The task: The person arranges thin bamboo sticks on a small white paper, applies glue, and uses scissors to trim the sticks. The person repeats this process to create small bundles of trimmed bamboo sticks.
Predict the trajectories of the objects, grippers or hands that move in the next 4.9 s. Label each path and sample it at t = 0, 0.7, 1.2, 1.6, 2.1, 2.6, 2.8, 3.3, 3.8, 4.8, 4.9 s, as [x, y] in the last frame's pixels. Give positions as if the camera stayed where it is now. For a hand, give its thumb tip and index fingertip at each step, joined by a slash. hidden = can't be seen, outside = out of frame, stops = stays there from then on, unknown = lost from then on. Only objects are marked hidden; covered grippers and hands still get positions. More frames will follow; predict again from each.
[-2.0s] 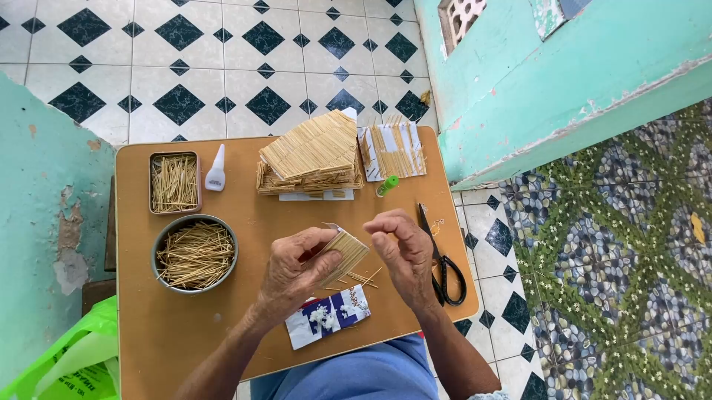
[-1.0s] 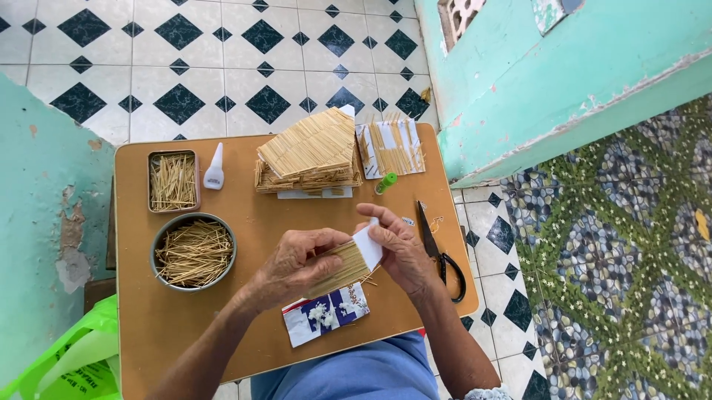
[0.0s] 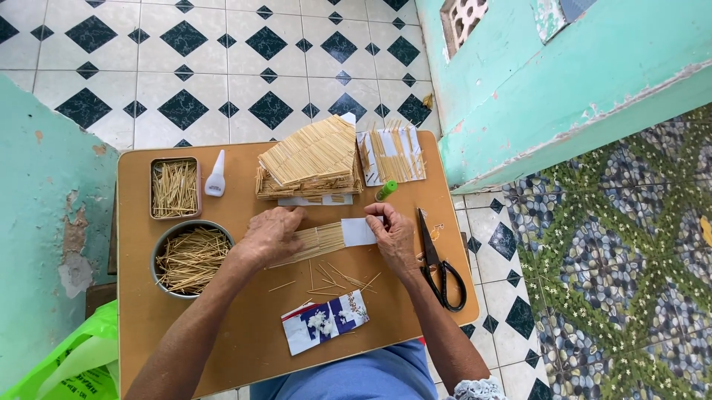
left hand: [299, 246]/[301, 223] [328, 262]/[334, 253] [324, 264]/[334, 253] [323, 265]/[340, 248] [316, 266]/[329, 253] [311, 259]/[315, 251] [305, 257]/[311, 249] [305, 292]/[319, 265] [277, 304]/[280, 286] [284, 290]/[280, 281] [285, 285]/[284, 280]
right hand: [367, 214]/[366, 209] [372, 227]/[363, 216] [378, 223]/[365, 218] [357, 237]/[350, 235] [368, 224]/[364, 224] [359, 248]/[359, 235] [353, 243]/[351, 233] [356, 272]/[342, 256] [372, 266]/[367, 249] [351, 271]/[347, 260] [345, 268]/[340, 258]

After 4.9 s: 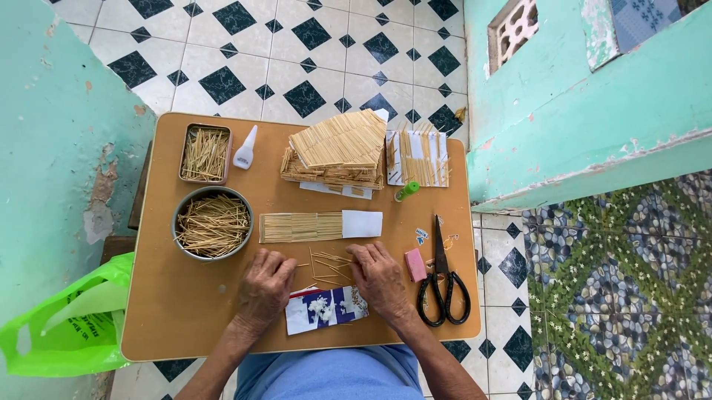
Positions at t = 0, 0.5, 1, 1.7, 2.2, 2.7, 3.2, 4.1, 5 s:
small bunch of loose bamboo sticks: [330, 267] [324, 260] [316, 256] stops
left hand: [291, 265]/[291, 261] [297, 265]/[301, 261] [305, 263]/[305, 258] [304, 256]/[314, 252] [303, 264]/[304, 266] [284, 292]/[287, 284] [292, 303]/[292, 299] [282, 301]/[286, 292] [308, 272]/[302, 275]
right hand: [352, 260]/[349, 249] [338, 277]/[333, 251] [329, 260]/[320, 244] [333, 253]/[325, 245] [333, 252]/[319, 242] [330, 264]/[325, 254] [311, 269]/[305, 261] [318, 266]/[315, 261] [330, 264]/[322, 254]

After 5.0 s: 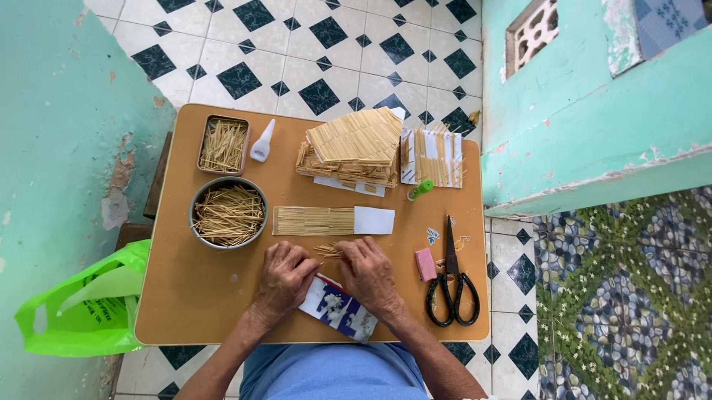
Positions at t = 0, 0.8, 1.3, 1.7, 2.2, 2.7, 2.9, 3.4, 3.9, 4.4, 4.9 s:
small bunch of loose bamboo sticks: [330, 251] [342, 251] [339, 253] [339, 248] [349, 250] [340, 248] stops
left hand: [320, 266]/[315, 268] [328, 254]/[328, 257] [316, 251]/[317, 254] [317, 253]/[319, 253] [343, 251]/[345, 254] [327, 261]/[329, 260] [327, 283]/[328, 276] [313, 291]/[314, 283] [306, 258]/[308, 251] [334, 240]/[338, 241] [332, 237]/[335, 238]
right hand: [342, 259]/[335, 249] [363, 247]/[356, 247] [360, 252]/[364, 252] [367, 248]/[368, 251] [359, 248]/[360, 250] [398, 248]/[394, 270] [387, 265]/[396, 268] [372, 286]/[368, 284] [359, 245]/[363, 245] [366, 249]/[368, 250] [359, 246]/[367, 248]

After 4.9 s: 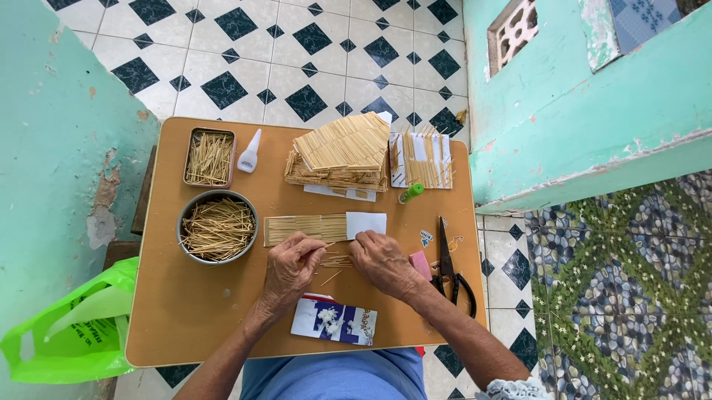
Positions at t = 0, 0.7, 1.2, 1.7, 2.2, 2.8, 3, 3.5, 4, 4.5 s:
small bunch of loose bamboo sticks: [333, 257] [330, 256] [328, 239] [290, 243] [282, 260] [308, 259] [294, 260] [308, 260] stops
left hand: [324, 246]/[327, 247] [323, 239]/[329, 241] [329, 234]/[331, 229] [288, 244]/[293, 249] [278, 267]/[284, 263] [307, 266]/[314, 264] [289, 268]/[296, 263] [303, 268]/[310, 263] stops
right hand: [352, 253]/[361, 255] [355, 257]/[359, 257] [334, 239]/[334, 243] [351, 270]/[349, 263] [350, 270]/[350, 266] [367, 267]/[365, 265] [364, 270]/[361, 266] [351, 267]/[353, 264] [354, 261]/[355, 263] [369, 259]/[369, 259]

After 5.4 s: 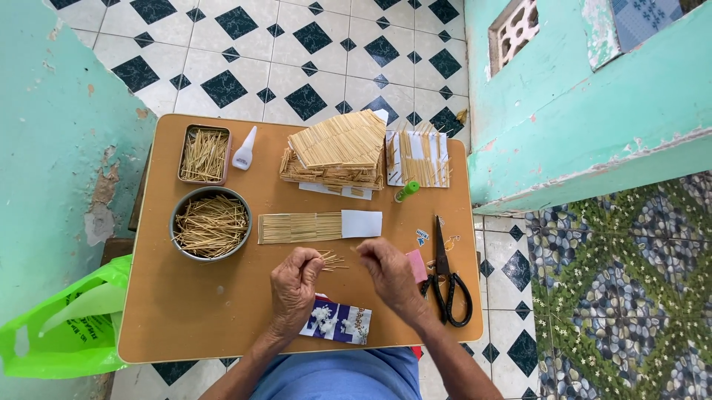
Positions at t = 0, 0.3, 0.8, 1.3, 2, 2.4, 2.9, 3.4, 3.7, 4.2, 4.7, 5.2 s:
small bunch of loose bamboo sticks: [324, 258] [328, 269] [316, 271] [316, 264] [327, 256] [316, 254] [295, 258] [294, 263] [297, 261] [299, 260] [298, 261] [322, 251]
left hand: [320, 258]/[321, 262] [325, 269]/[326, 275] [307, 273]/[310, 276] [307, 266]/[307, 270] [322, 264]/[330, 262] [331, 262]/[328, 254] [295, 259]/[294, 256] [295, 263]/[292, 262] [299, 262]/[296, 260] [300, 263]/[296, 260] [300, 263]/[297, 261] [319, 254]/[318, 250]
right hand: [361, 256]/[362, 250] [361, 230]/[359, 232] [358, 231]/[356, 229] [358, 234]/[356, 228] [327, 264]/[332, 254] [313, 258]/[312, 250] [317, 255]/[313, 248] [335, 262]/[340, 263] [339, 258]/[345, 259] [343, 258]/[347, 259] [344, 253]/[349, 257] [331, 261]/[330, 261]

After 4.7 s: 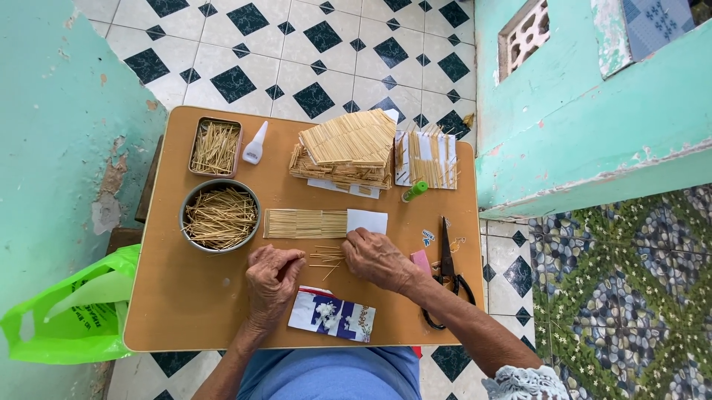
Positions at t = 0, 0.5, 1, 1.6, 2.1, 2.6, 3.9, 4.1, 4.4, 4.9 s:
small bunch of loose bamboo sticks: [305, 257] [329, 248] [327, 245] [295, 245] [293, 247] [300, 248] [269, 245] [284, 247] [311, 250] [319, 251]
left hand: [306, 259]/[303, 257] [327, 250]/[326, 246] [327, 245]/[330, 243] [300, 248]/[303, 251] [298, 249]/[301, 252] [306, 248]/[307, 248] [280, 248]/[279, 247] [291, 248]/[291, 251] [312, 250]/[311, 250] [320, 252]/[320, 253]
right hand: [350, 250]/[355, 255] [337, 258]/[336, 258] [328, 253]/[331, 253] [345, 256]/[344, 254] [344, 253]/[350, 254] [348, 258]/[353, 258] [329, 258]/[330, 250] [328, 253]/[332, 253] [349, 251]/[342, 243] [346, 250]/[342, 242]

